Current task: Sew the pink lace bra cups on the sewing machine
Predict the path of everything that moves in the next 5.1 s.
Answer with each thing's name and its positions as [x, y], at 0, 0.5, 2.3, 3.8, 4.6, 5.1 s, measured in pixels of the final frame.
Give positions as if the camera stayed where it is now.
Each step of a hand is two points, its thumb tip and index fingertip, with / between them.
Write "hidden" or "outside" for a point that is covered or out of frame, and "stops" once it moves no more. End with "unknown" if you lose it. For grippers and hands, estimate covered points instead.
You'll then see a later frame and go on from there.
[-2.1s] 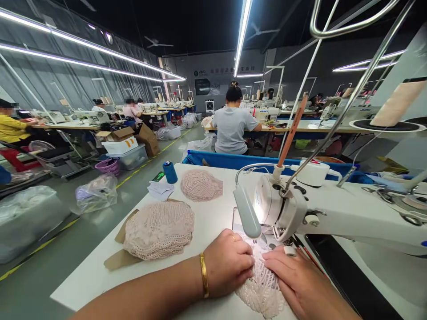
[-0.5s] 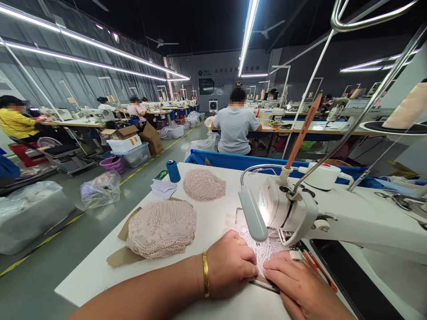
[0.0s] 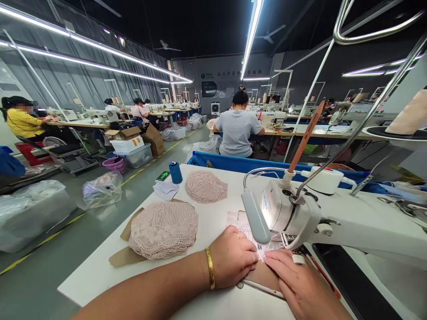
pink lace bra cup: [257, 246] [248, 230] [244, 299] [251, 300] [251, 301] [254, 304]
left hand: [255, 266]/[255, 263] [254, 259]/[255, 249] [243, 261]/[242, 262] [258, 267]/[265, 265] [255, 265]/[260, 272] [255, 266]/[262, 271]
right hand: [283, 273]/[263, 261] [285, 266]/[265, 248] unknown

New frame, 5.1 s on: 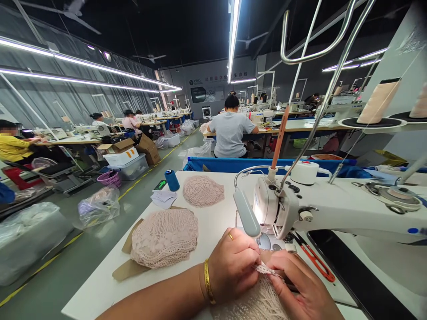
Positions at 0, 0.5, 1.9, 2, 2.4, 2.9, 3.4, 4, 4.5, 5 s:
pink lace bra cup: [255, 297] [281, 310] [270, 279] [271, 279] [271, 278] [269, 275] [280, 263] [277, 263] stops
left hand: [253, 261]/[260, 264] [273, 295]/[263, 291] [258, 259]/[256, 262] [258, 257]/[256, 260] [258, 255]/[256, 259] [257, 259]/[260, 255] [262, 262]/[261, 250] [262, 255]/[258, 253] [267, 260]/[260, 249] [259, 254]/[258, 251]
right hand: [273, 268]/[266, 270] [279, 283]/[293, 304] [275, 259]/[259, 249] [273, 257]/[260, 248] [272, 252]/[261, 246] [266, 296]/[264, 271] [282, 249]/[273, 241] [278, 247]/[270, 245] [278, 248]/[269, 242] [275, 249]/[269, 242]

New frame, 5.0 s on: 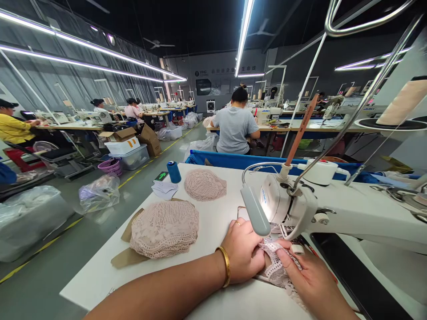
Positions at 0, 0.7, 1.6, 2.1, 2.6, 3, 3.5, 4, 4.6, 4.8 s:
pink lace bra cup: [276, 263] [270, 258] [268, 252] [266, 246] [262, 242] [262, 239] [251, 242] stops
left hand: [260, 252]/[259, 249] [263, 273]/[256, 275] [261, 264]/[257, 269] [258, 255]/[254, 258] [256, 250]/[252, 250] [250, 231]/[253, 230] [265, 290]/[253, 275] [261, 293]/[251, 278] [262, 273]/[254, 268] [263, 279]/[257, 275]
right hand: [278, 248]/[270, 241] [275, 282]/[270, 277] [280, 270]/[271, 269] [282, 263]/[266, 255] [274, 259]/[263, 246] [280, 263]/[266, 248] [280, 270]/[264, 257] [288, 271]/[268, 264] [284, 270]/[265, 259] [284, 271]/[265, 263]

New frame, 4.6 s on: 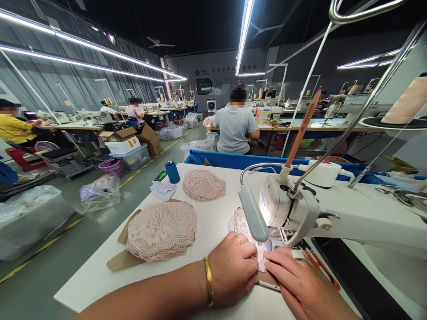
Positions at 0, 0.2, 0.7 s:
left hand: [261, 277]/[252, 272] [262, 284]/[255, 279] [256, 263]/[250, 266]
right hand: [284, 275]/[264, 263] [283, 276]/[265, 267] [281, 269]/[261, 255]

